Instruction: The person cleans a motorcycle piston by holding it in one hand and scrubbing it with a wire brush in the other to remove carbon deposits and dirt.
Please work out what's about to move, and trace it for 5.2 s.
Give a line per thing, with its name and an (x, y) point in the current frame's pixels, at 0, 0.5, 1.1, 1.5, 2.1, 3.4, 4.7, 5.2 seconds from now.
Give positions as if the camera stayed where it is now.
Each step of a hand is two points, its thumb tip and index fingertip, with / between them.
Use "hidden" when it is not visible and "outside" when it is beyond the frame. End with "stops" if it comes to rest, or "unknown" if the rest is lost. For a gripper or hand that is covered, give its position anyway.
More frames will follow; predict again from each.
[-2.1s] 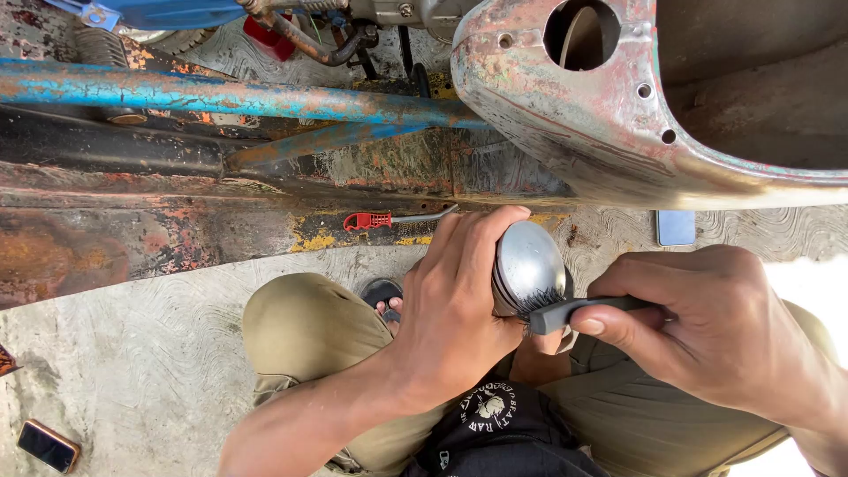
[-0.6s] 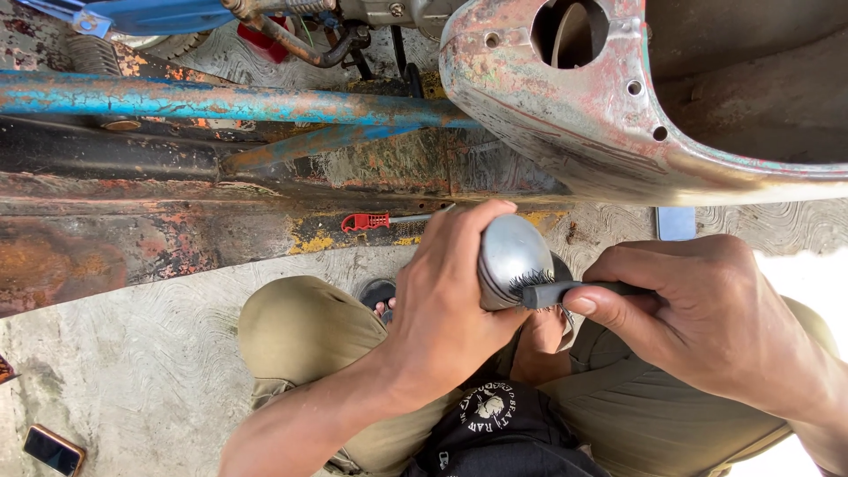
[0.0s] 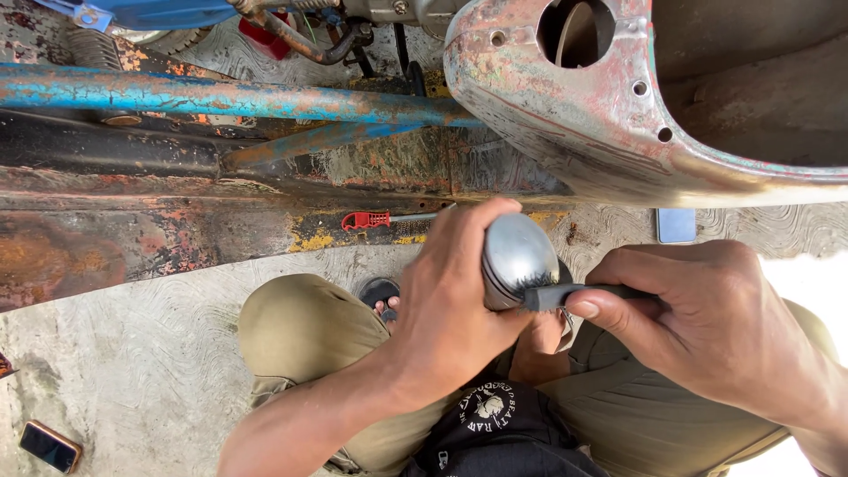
silver metal piston: (518, 261) (530, 265) (509, 256) (541, 317) (545, 345) (549, 349) (520, 318) (519, 311)
black-handled wire brush: (579, 293) (573, 296) (592, 285) (670, 263) (642, 287) (627, 299) (587, 327) (585, 303)
left hand: (547, 312)/(510, 207) (544, 326)/(526, 223) (538, 299)/(502, 197) (563, 374)/(583, 263) (592, 405)/(589, 301) (578, 384)/(580, 301) (551, 349)/(544, 258) (558, 357)/(543, 254)
right hand: (580, 307)/(594, 310) (577, 308)/(594, 314) (598, 296)/(609, 293) (682, 266)/(653, 241) (633, 338)/(624, 288) (595, 357)/(621, 291) (549, 404)/(570, 313) (547, 374)/(569, 290)

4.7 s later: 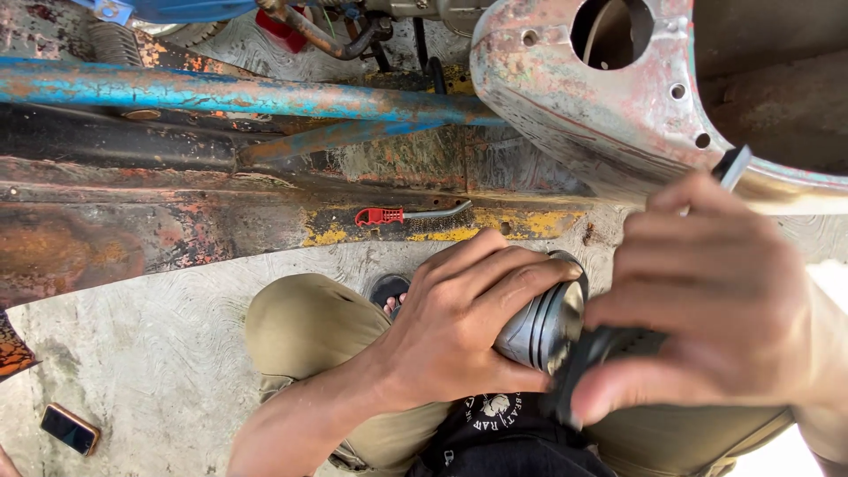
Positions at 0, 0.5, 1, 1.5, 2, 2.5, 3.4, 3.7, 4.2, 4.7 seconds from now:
silver metal piston: (541, 327) (541, 320) (541, 328) (542, 342) (546, 363) (550, 367) (545, 344) stops
black-handled wire brush: (612, 341) (609, 314) (620, 277) (623, 335) (618, 336) (624, 278) (613, 352) (619, 324) (613, 349) (623, 288)
left hand: (572, 360)/(568, 267) (580, 369)/(567, 262) (592, 347)/(576, 269) (573, 411)/(584, 293) (587, 423)/(594, 338) (593, 423)/(576, 335) (580, 387)/(578, 291) (581, 395)/(581, 294) (583, 391)/(581, 291) (599, 386)/(581, 292)
right hand: (572, 419)/(594, 325) (568, 387)/(593, 300) (579, 336)/(613, 267) (578, 406)/(610, 322) (583, 406)/(600, 326) (597, 340)/(618, 275) (581, 433)/(605, 331) (587, 393)/(606, 315) (579, 429)/(605, 336) (592, 344)/(621, 274)

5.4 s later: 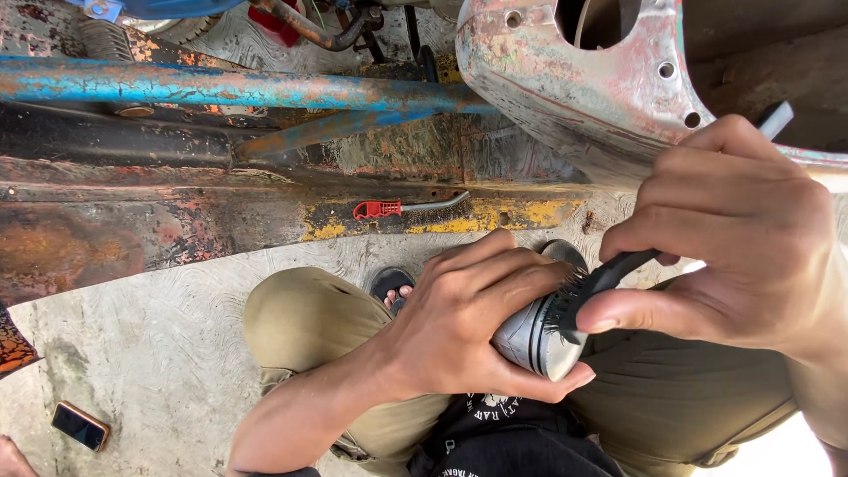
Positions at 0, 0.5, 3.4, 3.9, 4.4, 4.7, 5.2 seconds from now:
silver metal piston: (535, 337) (536, 332) (545, 320) (545, 317) (533, 309) (514, 306) (526, 309)
black-handled wire brush: (615, 269) (606, 329) hidden hidden (767, 271) (616, 269) (603, 266)
left hand: (591, 371)/(571, 277) (579, 389)/(573, 278) (589, 361)/(572, 265) (588, 359)/(569, 263) (587, 358)/(557, 251) (578, 345)/(539, 243) (577, 321)/(544, 240)
right hand: (581, 327)/(616, 257) (569, 405)/(596, 314) unknown

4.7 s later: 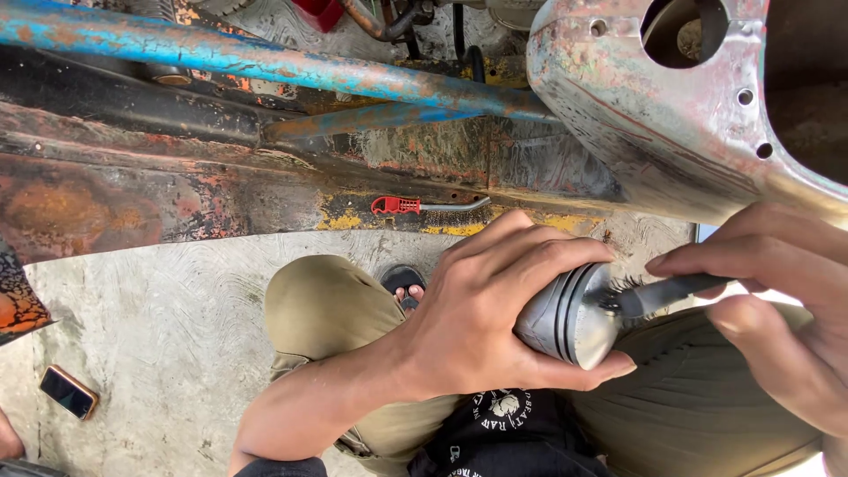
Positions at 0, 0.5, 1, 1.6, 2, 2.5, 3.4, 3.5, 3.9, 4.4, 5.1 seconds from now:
silver metal piston: (567, 315) (574, 320) (578, 312) (579, 313) (582, 310) (567, 293) (560, 279) (561, 280) (557, 269) (559, 268) (569, 286)
black-handled wire brush: (669, 289) (654, 284) (642, 334) (642, 340) (646, 334) (668, 258) (667, 309) (672, 287) (667, 285) (657, 297) (675, 316)
left hand: (631, 362)/(604, 254) (626, 337)/(603, 251) (610, 329)/(607, 251) (586, 320)/(606, 254) (618, 343)/(608, 256) (630, 336)/(597, 239) (599, 377)/(585, 229) (623, 397)/(590, 234) (608, 331)/(562, 212) (611, 342)/(567, 212) (603, 391)/(601, 238)
right hand: (727, 304)/(658, 264) (660, 302)/(655, 250) (637, 368)/(631, 304) (636, 365)/(628, 315) (637, 363)/(634, 309) (667, 268)/(677, 232) (674, 323)/(645, 284) (681, 295)/(654, 268) (673, 300)/(654, 268) (658, 316)/(649, 274) (676, 343)/(652, 285)

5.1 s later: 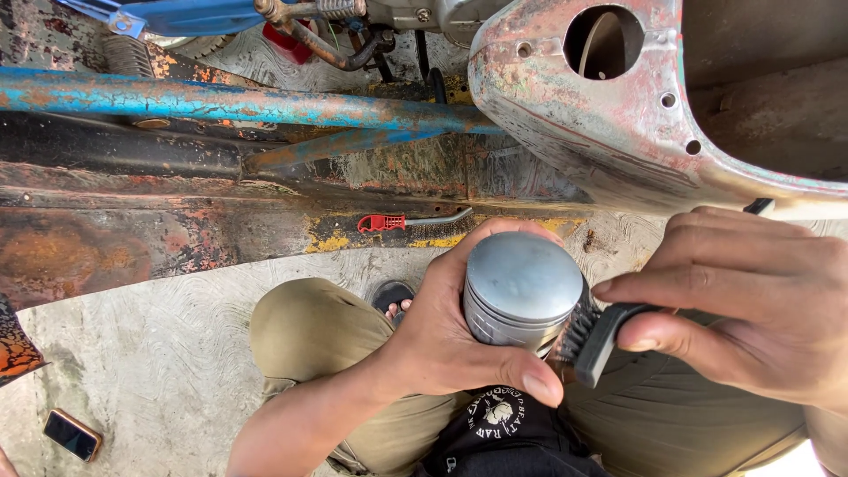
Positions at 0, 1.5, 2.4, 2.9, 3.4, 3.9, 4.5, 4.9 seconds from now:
silver metal piston: (519, 294) (513, 286) (508, 283) (514, 288) (514, 312) (517, 302) (511, 280) (508, 280)
black-handled wire brush: (623, 314) (610, 298) (617, 272) (618, 290) (633, 294) (624, 300) (609, 286) (612, 281)
left hand: (550, 392)/(550, 246) (554, 403)/(534, 236) (554, 394)/(526, 236) (549, 404)/(538, 240) (496, 399)/(558, 263) (544, 411)/(541, 255) (575, 378)/(527, 240) (579, 379)/(525, 240)
right hand: (625, 340)/(601, 286) (612, 320)/(598, 275) (622, 284)/(610, 250) (616, 313)/(602, 270) (644, 312)/(609, 276) (634, 316)/(609, 275) (612, 301)/(602, 266) (615, 293)/(604, 266)

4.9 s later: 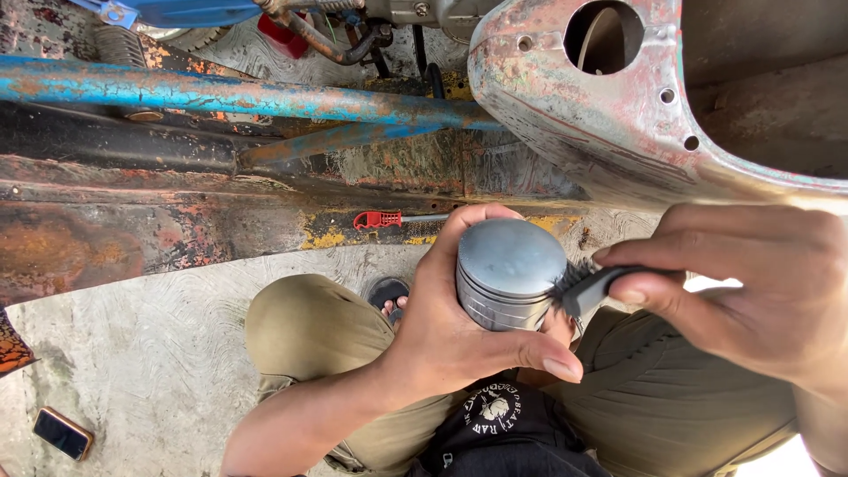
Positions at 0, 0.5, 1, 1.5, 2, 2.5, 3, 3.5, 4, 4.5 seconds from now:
silver metal piston: (509, 274) (507, 268) (507, 268) (508, 266) (506, 264) (506, 265) (509, 266) (515, 262) (513, 249) (515, 260)
black-handled wire brush: (612, 276) (614, 262) (616, 256) (608, 266) (610, 254) (610, 252) (611, 265) (613, 257) (604, 253) (617, 262)
left hand: (580, 373)/(526, 235) (582, 362)/(523, 233) (582, 365)/(520, 232) (582, 355)/(518, 222) (581, 354)/(513, 221) (580, 359)/(511, 224) (587, 363)/(505, 216) (584, 333)/(488, 202) (561, 294)/(463, 193) (560, 311)/(488, 204)
right hand: (615, 287)/(604, 261) (613, 271)/(608, 247) (611, 264)/(607, 237) (610, 278)/(603, 247) (610, 259)/(607, 234) (615, 257)/(608, 231) (616, 273)/(608, 245) (619, 263)/(613, 237) (607, 256)/(610, 230) (626, 261)/(614, 243)

